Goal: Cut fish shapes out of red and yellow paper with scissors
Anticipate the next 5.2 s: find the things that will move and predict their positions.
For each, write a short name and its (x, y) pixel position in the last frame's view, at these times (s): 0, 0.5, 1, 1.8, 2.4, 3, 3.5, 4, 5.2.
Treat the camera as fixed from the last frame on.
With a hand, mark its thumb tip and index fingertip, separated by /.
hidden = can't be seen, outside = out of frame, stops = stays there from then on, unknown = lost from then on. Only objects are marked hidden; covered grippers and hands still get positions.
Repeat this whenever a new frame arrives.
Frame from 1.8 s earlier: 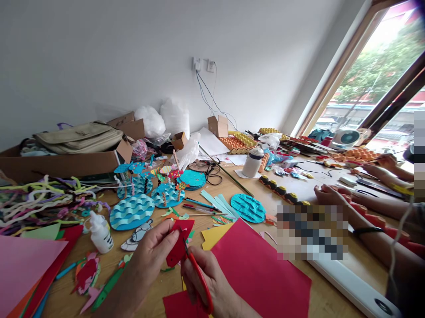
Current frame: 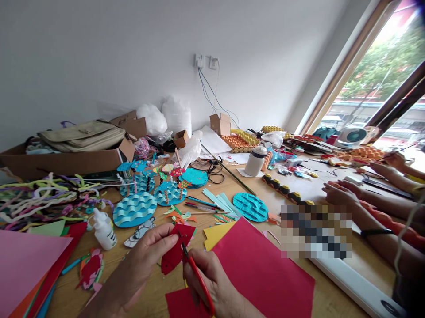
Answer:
red-handled scissors: (197, 271) (195, 271) (196, 270) (187, 286) (183, 245) (190, 234) (192, 260) (185, 283) (193, 282)
red paper fish cutout: (176, 246) (174, 247) (175, 249) (164, 258) (156, 263) (161, 233) (153, 229) (153, 230) (164, 232)
left hand: (182, 233)/(189, 232) (182, 235)/(186, 243) (184, 237)/(191, 238) unknown
right hand: (185, 259)/(194, 282) (178, 265)/(192, 284) (186, 261)/(194, 284) (175, 288)/(191, 306) (173, 263)/(177, 250) (173, 244)/(180, 236) (175, 260)/(185, 269) (165, 275)/(170, 303) (182, 270)/(185, 301)

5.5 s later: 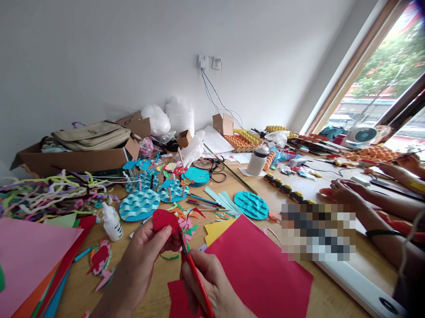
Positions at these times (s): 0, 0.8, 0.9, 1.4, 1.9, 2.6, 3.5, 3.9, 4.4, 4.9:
red paper fish cutout: (166, 223) (167, 224) (167, 224) (167, 224) (168, 226) (169, 226) (170, 228) (170, 229) (171, 232) (176, 235)
left hand: (176, 226)/(175, 230) (175, 226)/(178, 231) (175, 227)/(178, 233) (173, 228)/(177, 233) (176, 230)/(178, 240) (177, 230)/(180, 238) (178, 231)/(180, 240) (177, 231)/(179, 240) (177, 225)/(173, 233) (180, 228)/(177, 230)
right hand: (180, 261)/(189, 289) (184, 264)/(201, 285) (184, 267)/(200, 286) (189, 268)/(199, 285) (188, 273)/(199, 288) (183, 269)/(201, 286) (185, 271)/(200, 289) (185, 268)/(202, 285) (180, 264)/(195, 287) (188, 262)/(186, 287)

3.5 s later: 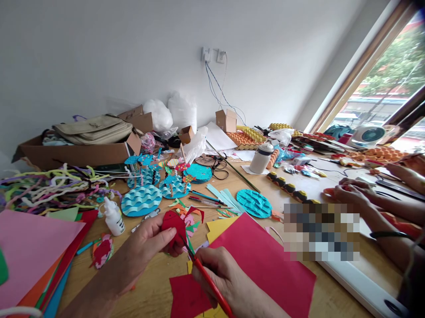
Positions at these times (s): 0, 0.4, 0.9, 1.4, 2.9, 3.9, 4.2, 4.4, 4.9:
red paper fish cutout: (173, 225) (173, 226) (174, 230) (179, 233) (183, 235) (184, 236) (185, 238) (185, 239) (189, 240)
left hand: (182, 229)/(184, 237) (180, 228)/(183, 238) (180, 223)/(177, 230) (184, 226)/(180, 227) (189, 228)/(187, 236) (190, 230)/(187, 239) (187, 229)/(186, 239) (185, 230)/(188, 235) (190, 233)/(186, 240)
right hand: (188, 269)/(203, 287) (189, 266)/(205, 283) (184, 262)/(199, 286) (192, 261)/(189, 285) (189, 260)/(195, 282) (190, 260)/(196, 283) (190, 262)/(198, 284) (189, 263)/(198, 286) (196, 259)/(191, 282)

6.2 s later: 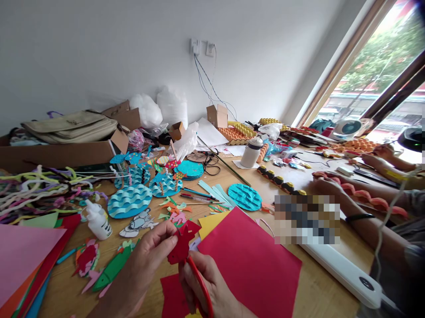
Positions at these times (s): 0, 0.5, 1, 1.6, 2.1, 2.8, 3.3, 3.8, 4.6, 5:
red-handled scissors: (196, 273) (196, 261) (183, 237) (184, 221) (184, 222) (176, 251) (172, 262) stops
red paper fish cutout: (180, 243) (152, 257) (159, 262) (152, 233) (147, 231) (136, 226) (142, 229) (145, 230) (143, 233) (144, 233)
left hand: (182, 234)/(181, 243) (157, 242)/(152, 253) (163, 253)/(164, 248) (167, 228)/(163, 235) (160, 225)/(160, 229) (148, 221)/(147, 223) (157, 222)/(154, 224) (156, 223)/(153, 227) (155, 226)/(158, 235) (156, 228)/(159, 235)
right hand: (186, 263)/(186, 283) (188, 254)/(190, 278) (169, 254)/(173, 241) (165, 233)/(174, 224) (166, 233)/(174, 225) (165, 245)/(175, 261) (159, 254)/(174, 273) (164, 256)/(176, 273) (164, 259)/(177, 277) (165, 261)/(180, 276)

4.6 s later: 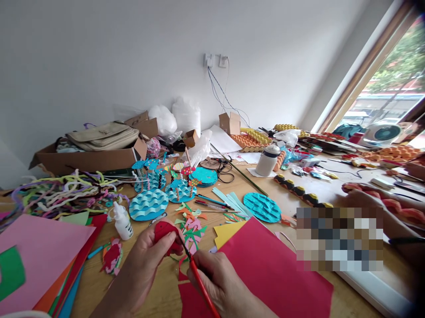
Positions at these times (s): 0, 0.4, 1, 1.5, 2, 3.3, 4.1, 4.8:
red-handled scissors: (195, 269) (196, 270) (196, 271) (202, 275) (209, 281) (209, 287) stops
red paper fish cutout: (167, 236) (168, 237) (169, 238) (165, 235) (166, 244) (167, 251) stops
left hand: (177, 231)/(181, 239) (179, 232)/(181, 239) (180, 234)/(182, 241) (176, 234)/(179, 243) (179, 245)/(182, 254) (178, 256)/(180, 263) (178, 255)/(178, 260) (175, 255)/(175, 260)
right hand: (186, 264)/(198, 284) (187, 266)/(201, 283) (188, 267)/(201, 283) (192, 271)/(205, 292) (194, 282)/(212, 298) (196, 286)/(216, 298) (199, 285)/(216, 300) (204, 285)/(214, 298)

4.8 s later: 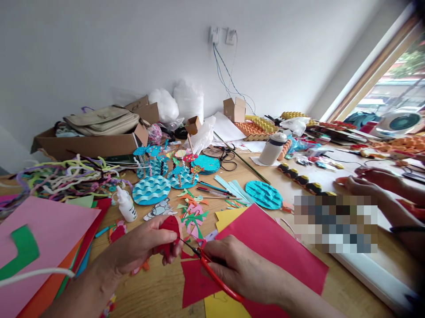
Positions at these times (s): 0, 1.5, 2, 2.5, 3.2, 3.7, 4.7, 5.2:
red-handled scissors: (210, 268) (206, 222) (208, 221) (200, 213) (215, 233) (213, 238) (181, 242) (204, 194)
red paper fish cutout: (169, 232) (175, 225) (133, 225) (114, 231) (121, 234) (118, 237) hidden hidden
small red paper square: (199, 282) (199, 282) (199, 282) (199, 282) (199, 282) (205, 274) (169, 223) (160, 214)
red paper offcut: (189, 254) (189, 254) (189, 254) (189, 254) (189, 254) (189, 254) (197, 263) (201, 226)
left hand: (178, 236)/(178, 241) (187, 224)/(183, 230) (139, 224)/(140, 221) (110, 231)/(118, 216) (123, 230)/(131, 223) (188, 279)/(194, 261) (161, 224)/(161, 213) (163, 214)/(165, 204)
right hand: (206, 263)/(216, 275) (195, 235)/(200, 226) (205, 227)/(208, 226) (202, 216)/(201, 217) (219, 240)/(216, 239) (216, 243)/(216, 242) (190, 248)/(187, 241) (202, 201)/(202, 198)

